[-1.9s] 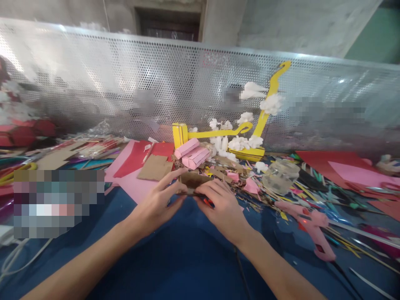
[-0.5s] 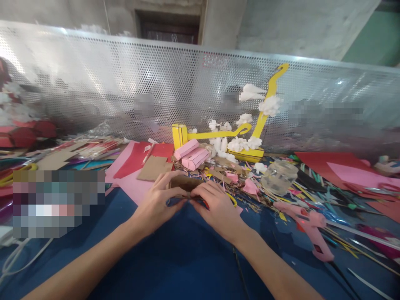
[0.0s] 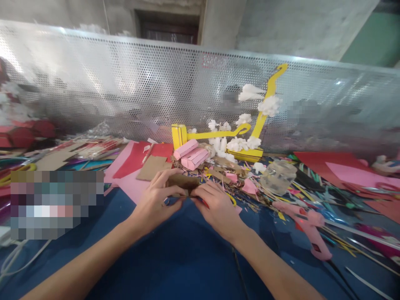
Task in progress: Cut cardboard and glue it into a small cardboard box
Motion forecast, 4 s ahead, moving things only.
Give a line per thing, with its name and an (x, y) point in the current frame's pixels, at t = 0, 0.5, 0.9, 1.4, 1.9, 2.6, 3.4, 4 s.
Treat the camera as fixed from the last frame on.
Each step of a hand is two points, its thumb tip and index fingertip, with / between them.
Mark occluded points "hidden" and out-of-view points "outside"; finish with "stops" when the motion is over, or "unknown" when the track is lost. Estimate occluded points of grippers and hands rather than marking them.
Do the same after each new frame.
small brown cardboard box: (184, 183) (184, 183) (181, 182) (182, 183) (180, 183) (180, 187) (178, 178) (182, 191)
left hand: (179, 196)/(186, 198) (179, 196)/(184, 196) (179, 193)/(183, 193) (179, 187)/(176, 171) (177, 178)/(169, 167) (187, 191)/(180, 172) (182, 190)/(178, 170) (171, 180)/(180, 175)
right hand: (193, 198)/(191, 199) (198, 194)/(193, 196) (199, 192)/(196, 193) (199, 191)/(198, 189) (198, 190)/(197, 198) (190, 199)/(194, 211) (195, 197)/(191, 197) (221, 175)/(213, 180)

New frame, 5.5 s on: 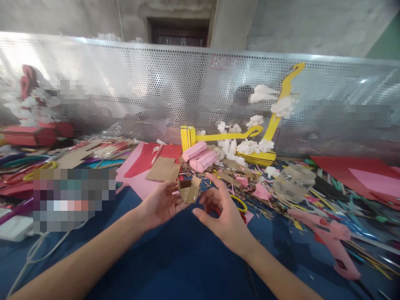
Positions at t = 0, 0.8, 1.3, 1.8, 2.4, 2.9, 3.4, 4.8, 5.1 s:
small brown cardboard box: (189, 190) (192, 193) (192, 193) (192, 193) (192, 192) (184, 185) (185, 185) (175, 169) (174, 171)
red and yellow handled scissors: (225, 204) (225, 204) (225, 204) (225, 204) (225, 204) (225, 204) (225, 204) (219, 204) (228, 194)
left hand: (179, 183)/(190, 183) (184, 182)/(194, 186) (183, 182)/(194, 187) (183, 182)/(195, 187) (183, 182)/(194, 186) (175, 176)/(187, 178) (177, 176)/(189, 180) (186, 181)/(178, 162) (190, 189)/(181, 175)

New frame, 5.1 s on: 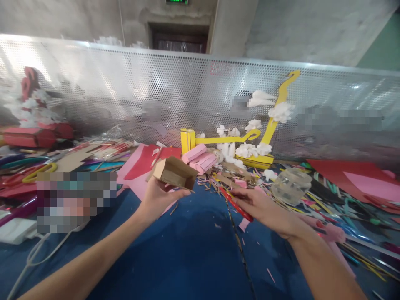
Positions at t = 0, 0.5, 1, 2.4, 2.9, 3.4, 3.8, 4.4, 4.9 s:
small brown cardboard box: (176, 173) (173, 179) (174, 170) (176, 168) (177, 169) (180, 172) (180, 171) (184, 178) (182, 175)
red and yellow handled scissors: (229, 197) (215, 192) (224, 196) (208, 204) (207, 204) (207, 201) (206, 205) stops
left hand: (191, 192)/(182, 178) (189, 194)/(177, 170) (174, 169)/(175, 170) (177, 175)/(178, 164) (177, 175)/(178, 165) (180, 181)/(183, 169) (178, 179)/(182, 168) (184, 187)/(187, 173) (181, 184)/(185, 171)
right hand: (228, 199)/(224, 198) (211, 195)/(212, 202) (214, 193)/(217, 195) (197, 212)/(208, 209) (193, 216)/(209, 212) (197, 214)/(205, 209) (192, 217)/(203, 210) (193, 215)/(201, 204) (193, 220)/(201, 208)

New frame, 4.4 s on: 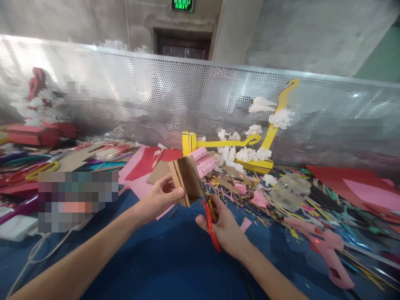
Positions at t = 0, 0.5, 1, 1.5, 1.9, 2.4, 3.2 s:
left hand: (185, 189)/(189, 176) (183, 186)/(186, 173) (182, 185)/(186, 174) (185, 190)/(190, 182) (184, 190)/(189, 183) (185, 191)/(189, 180) (185, 193)/(190, 184)
right hand: (193, 218)/(201, 207) (193, 222)/(201, 211) (190, 221)/(199, 211) (194, 221)/(197, 208) (190, 227)/(197, 214) (190, 231)/(196, 212) (191, 223)/(197, 213)

